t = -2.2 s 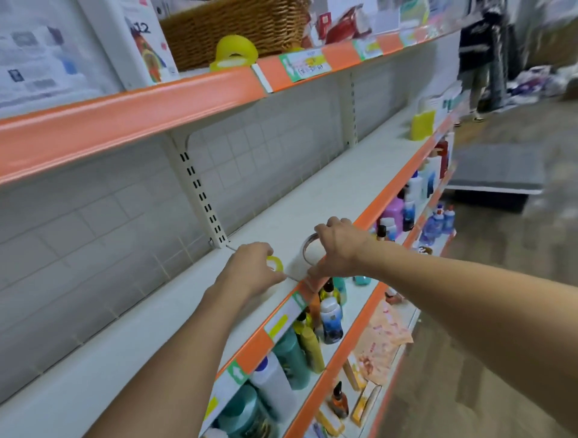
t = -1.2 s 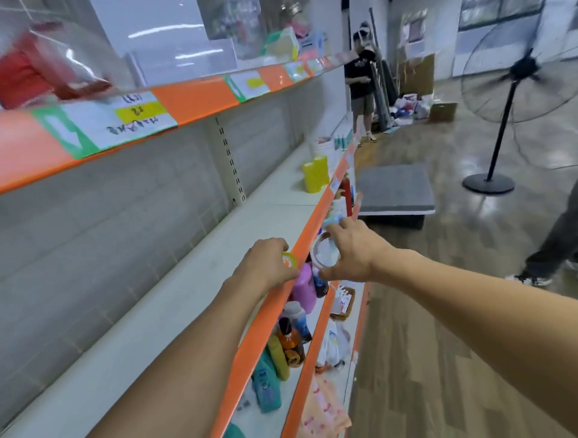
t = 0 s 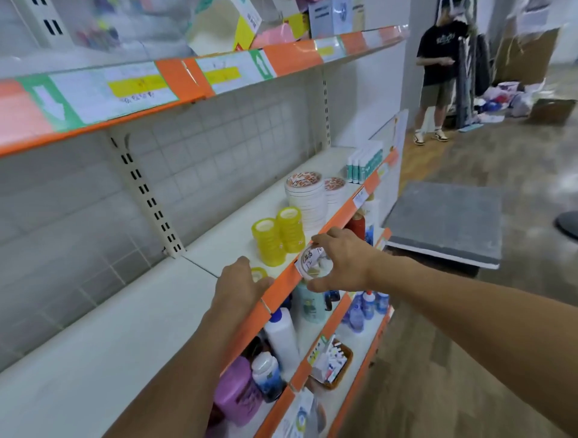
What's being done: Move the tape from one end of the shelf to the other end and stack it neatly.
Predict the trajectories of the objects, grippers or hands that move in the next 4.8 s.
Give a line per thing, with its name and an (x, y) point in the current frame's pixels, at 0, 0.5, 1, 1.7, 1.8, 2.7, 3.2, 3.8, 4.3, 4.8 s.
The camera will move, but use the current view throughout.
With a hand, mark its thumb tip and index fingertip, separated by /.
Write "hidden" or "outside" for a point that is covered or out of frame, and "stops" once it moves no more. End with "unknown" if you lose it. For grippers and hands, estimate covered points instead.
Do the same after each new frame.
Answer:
small yellow tape roll: (257, 275) (260, 269) (259, 269) hidden hidden (277, 259) stops
thin white tape roll: (315, 262) (315, 257) (345, 242) (373, 198) (371, 195) (343, 176) (335, 178) (332, 179) (338, 175) hidden
left hand: (272, 276)/(249, 269) (277, 269)/(256, 262) (271, 261)/(244, 252) (301, 246)/(276, 246) (303, 239)/(283, 241) (364, 197)/(339, 213) (354, 205)/(342, 218) (355, 208)/(342, 221) (346, 222)/(333, 237) (330, 248)/(306, 277)
right hand: (306, 284)/(316, 238) (306, 277)/(315, 236) (338, 260)/(342, 227) (374, 213)/(361, 184) (373, 210)/(359, 181) (348, 191)/(329, 172) (339, 191)/(323, 176) (335, 191)/(320, 177) (337, 175)/(318, 162) (344, 202)/(306, 190)

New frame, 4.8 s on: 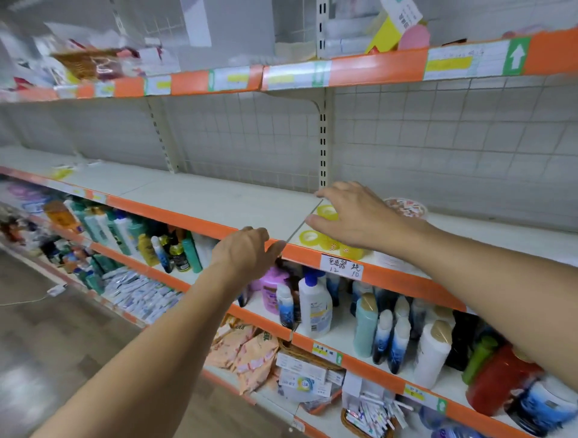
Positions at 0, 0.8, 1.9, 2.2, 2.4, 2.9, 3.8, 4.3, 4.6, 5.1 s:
small yellow tape roll: hidden hidden (53, 172) (53, 172) (53, 172) (53, 172) (60, 171) (58, 170) (65, 159) (88, 166)
small yellow tape roll: hidden hidden (64, 171) (64, 171) (64, 171) (64, 171) (67, 168) (73, 168) (88, 168) (103, 173)
left hand: (284, 238)/(264, 237) (123, 229)/(112, 238) (32, 201)/(24, 208) (18, 186)/(12, 193) (26, 180)/(22, 184) (40, 169)/(38, 174) (59, 172)/(62, 169) (59, 168)/(61, 166) (66, 159)/(71, 154) (89, 169)/(100, 161)
right hand: (307, 217)/(317, 192) (142, 247)/(158, 232) (45, 201)/(57, 193) (33, 188)/(47, 180) (37, 182)/(51, 177) (56, 169)/(72, 165) (56, 169)/(69, 167) (64, 170)/(78, 161) (77, 169)/(92, 165) (92, 174)/(108, 170)

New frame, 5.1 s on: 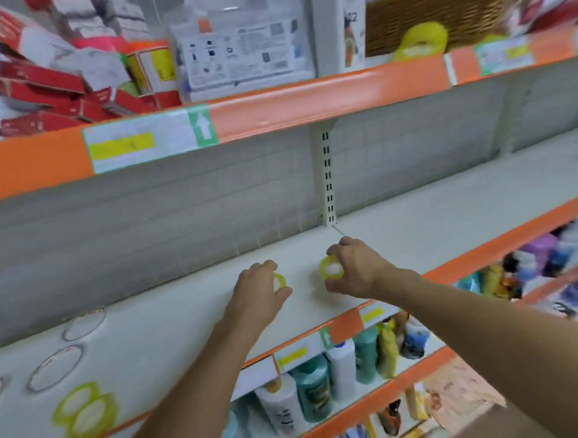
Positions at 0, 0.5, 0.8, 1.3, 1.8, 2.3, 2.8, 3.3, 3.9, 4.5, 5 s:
small yellow tape roll: (278, 283) (411, 249) (465, 232) (546, 190) outside outside outside stops
small yellow tape roll: (332, 268) (468, 246) (518, 229) outside outside outside outside outside outside outside outside
left hand: (291, 284)/(274, 261) (421, 253)/(405, 232) (475, 238)/(460, 219) (556, 196)/(542, 185) outside outside outside outside outside outside/(572, 157) outside/(570, 161)
right hand: (323, 283)/(331, 257) (459, 257)/(458, 229) (507, 236)/(507, 212) outside outside outside outside outside outside outside outside

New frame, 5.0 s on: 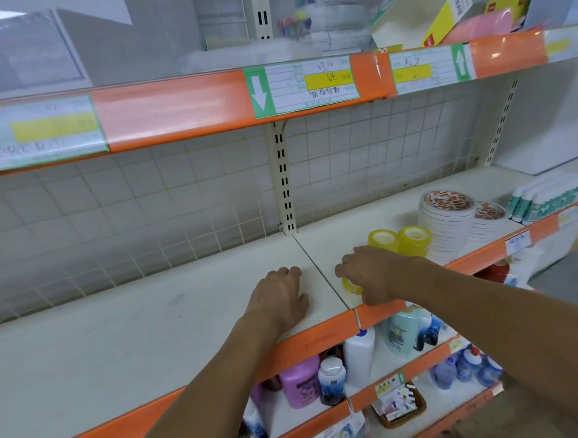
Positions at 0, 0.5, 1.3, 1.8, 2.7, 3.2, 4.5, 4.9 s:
left hand: (305, 290)/(297, 272) (301, 289)/(294, 270) (272, 285)/(249, 263) (147, 335)/(118, 316) outside outside outside outside
right hand: (362, 289)/(338, 270) (362, 290)/(341, 269) (295, 290)/(295, 257) (165, 349)/(174, 304) outside outside outside outside

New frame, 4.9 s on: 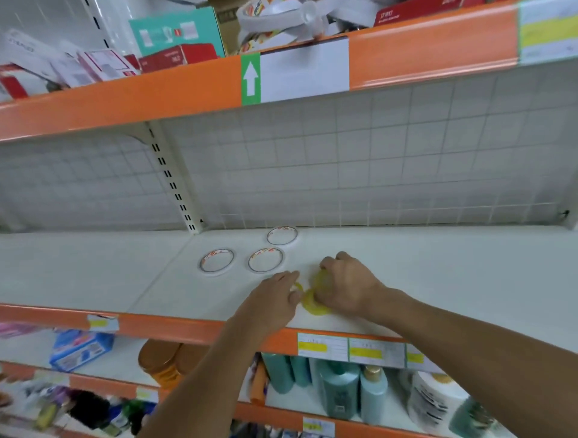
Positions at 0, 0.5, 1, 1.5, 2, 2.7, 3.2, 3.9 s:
small yellow tape roll: (296, 289) (296, 287) (354, 276) (441, 291) outside outside outside outside
small yellow tape roll: (322, 283) (351, 274) (407, 286) (526, 309) outside outside outside hidden
left hand: (297, 288)/(300, 267) (305, 291)/(306, 270) (360, 279)/(365, 256) (449, 294)/(455, 271) outside outside outside outside
right hand: (310, 292)/(323, 272) (342, 286)/(350, 265) (398, 297)/(397, 270) (506, 316)/(490, 277) outside outside outside unknown

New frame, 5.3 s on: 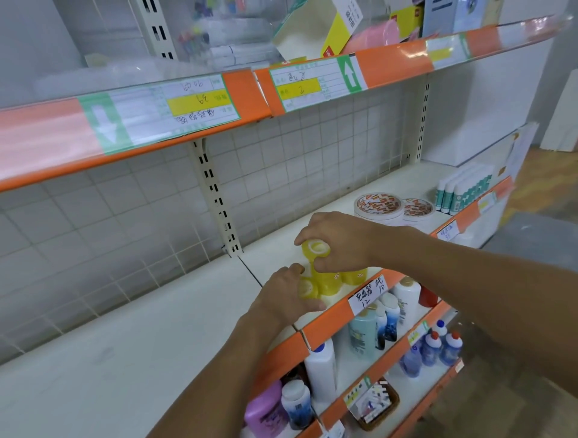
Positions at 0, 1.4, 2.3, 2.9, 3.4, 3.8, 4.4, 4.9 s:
small yellow tape roll: (308, 288) (301, 294) (297, 300) (297, 300) (297, 300) (297, 300) hidden hidden
small yellow tape roll: (316, 249) (300, 273) (296, 289) (296, 290) (294, 289) (296, 289) hidden hidden
left hand: (327, 306)/(306, 269) (313, 310)/(305, 283) (274, 317)/(260, 286) (272, 313)/(261, 291) (256, 314)/(246, 293) (247, 320)/(237, 297) (124, 362)/(104, 363) outside
right hand: (310, 263)/(292, 238) (301, 289)/(278, 267) (305, 305)/(279, 288) (303, 309)/(279, 287) (305, 307)/(280, 289) (307, 307)/(282, 289) (138, 371)/(144, 332) outside

